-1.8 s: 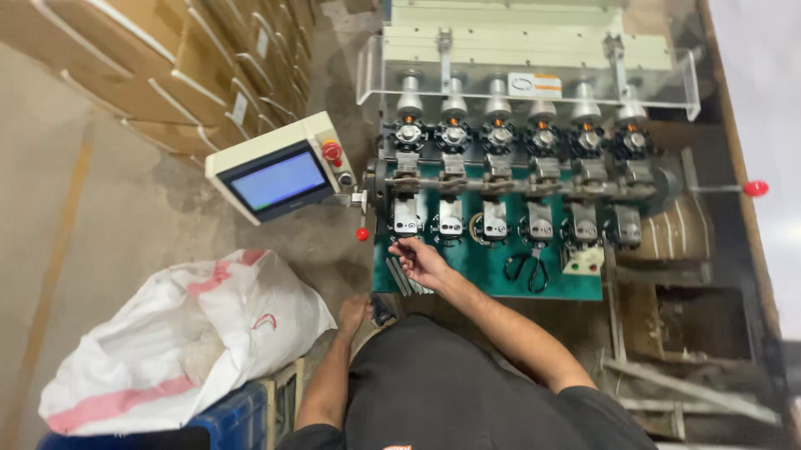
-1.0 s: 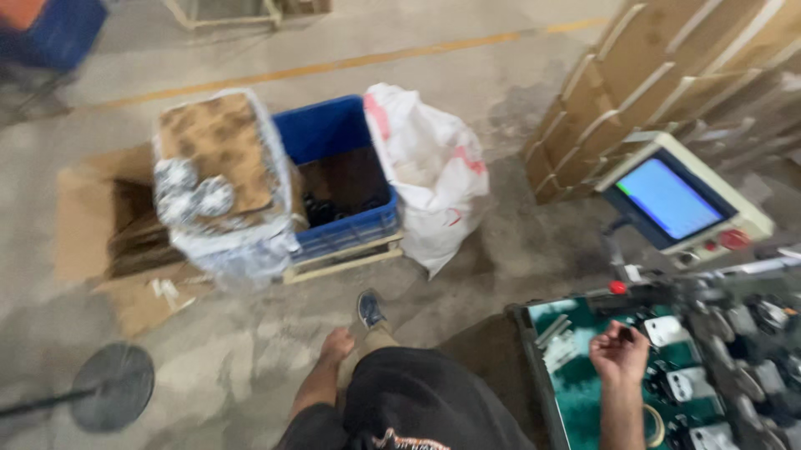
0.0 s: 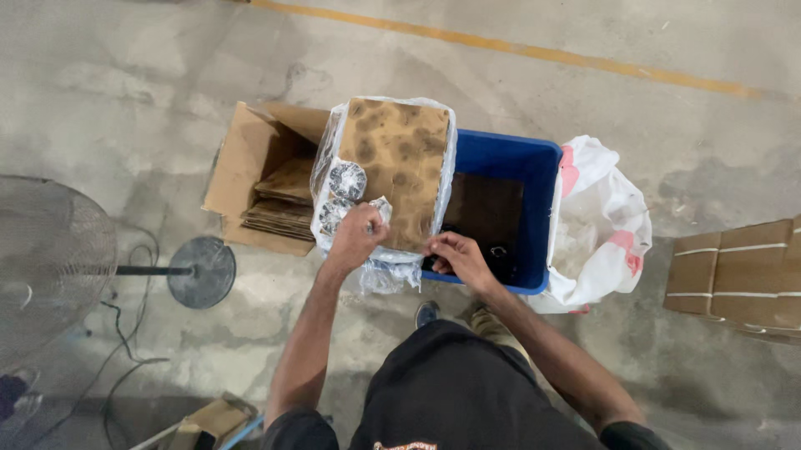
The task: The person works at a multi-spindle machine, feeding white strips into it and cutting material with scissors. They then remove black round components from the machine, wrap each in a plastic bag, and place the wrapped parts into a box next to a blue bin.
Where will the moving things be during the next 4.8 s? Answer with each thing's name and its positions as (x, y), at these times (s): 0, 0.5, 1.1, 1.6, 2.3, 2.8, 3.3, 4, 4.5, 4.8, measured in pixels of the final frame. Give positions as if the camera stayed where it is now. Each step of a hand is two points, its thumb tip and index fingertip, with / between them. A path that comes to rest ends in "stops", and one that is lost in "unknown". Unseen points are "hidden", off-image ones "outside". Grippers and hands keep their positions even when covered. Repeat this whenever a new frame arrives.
black round part in plastic wrap: (376, 215) (448, 241) hidden hidden hidden hidden hidden hidden hidden hidden
black round part in plastic wrap: (348, 181) (348, 181) (349, 187) (416, 200) hidden hidden hidden hidden hidden hidden
black round part in plastic wrap: (334, 217) (334, 217) (334, 217) (334, 217) (338, 221) (372, 201) (480, 232) hidden hidden hidden
stained cardboard sheet: (396, 165) (396, 165) (396, 165) (396, 165) (396, 165) (396, 165) (396, 165) (396, 165) (396, 165) (384, 179)
bunch of clear plastic bags: hidden hidden (493, 247) (450, 255) (489, 241) (443, 256) (481, 276) (519, 239) (615, 221) hidden
left hand: (387, 228)/(374, 228) (435, 234)/(429, 246) (352, 190)/(344, 191) (383, 178)/(384, 181) (340, 229)/(331, 226) (351, 213)/(352, 213) (464, 240)/(464, 240) (505, 231)/(500, 229) (459, 239)/(455, 204) (380, 259)/(392, 204)
right hand: (434, 246)/(427, 244) (469, 224)/(466, 224) (480, 220)/(483, 214) (425, 210)/(413, 219) (491, 212)/(496, 226) (429, 216)/(418, 205) (481, 237)/(476, 239) (518, 206)/(514, 204) (625, 217)/(618, 218) (601, 227)/(597, 225)

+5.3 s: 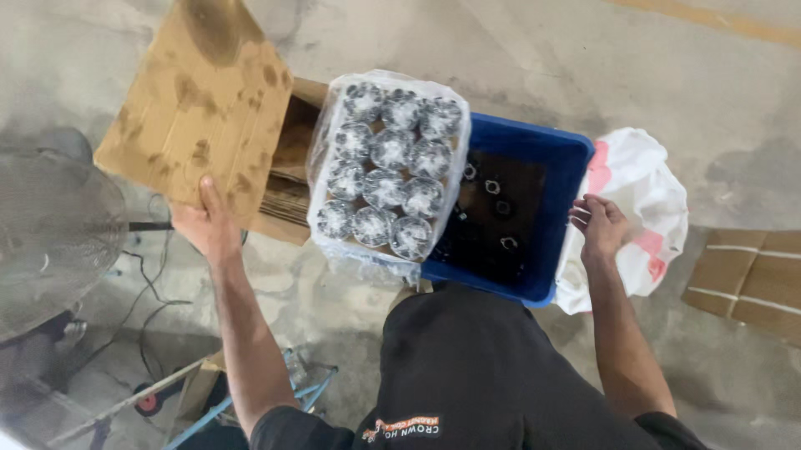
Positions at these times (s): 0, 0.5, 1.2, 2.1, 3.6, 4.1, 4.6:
stained cardboard sheet: (198, 110) (289, 155) stops
black round part in plastic wrap: (422, 196) (422, 196) (420, 198) (503, 247) hidden hidden hidden
black round part in plastic wrap: (429, 157) (429, 157) (429, 157) (429, 157) (440, 155) (483, 212) hidden
left hand: (215, 181)/(188, 166) (264, 170)/(258, 167) (417, 231)/(439, 245) (502, 239)/(498, 239) (436, 174)/(427, 171) (463, 192)/(465, 194) (437, 195)/(434, 195)
right hand: (594, 200)/(587, 197) (538, 191)/(532, 188) (420, 205)/(427, 199) (513, 248)/(503, 237) (489, 210)/(473, 209) (502, 197)/(488, 196) (507, 244)/(506, 244)

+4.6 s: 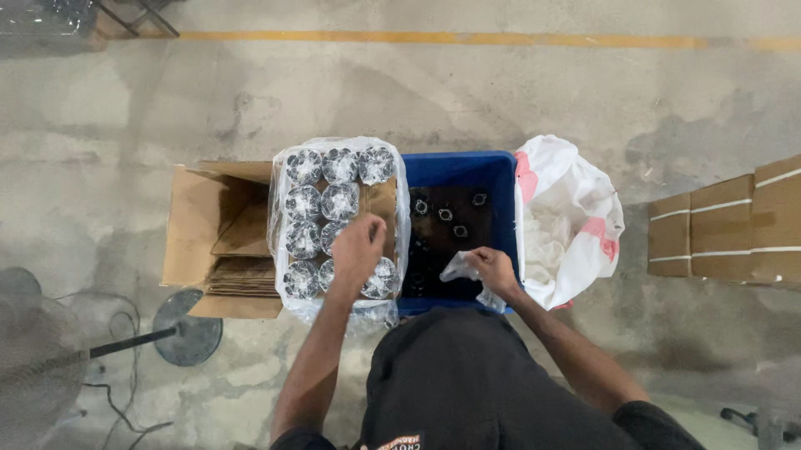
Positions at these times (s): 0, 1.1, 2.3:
black round part in plastic wrap: (376, 164) (404, 206) hidden
bunch of clear plastic bags: (466, 270) (422, 271) (461, 293)
left hand: (388, 229)/(385, 229) (380, 202)/(378, 203) (347, 212)/(337, 202)
right hand: (466, 259)/(467, 260) (425, 218)/(409, 221) (460, 265)/(462, 266)

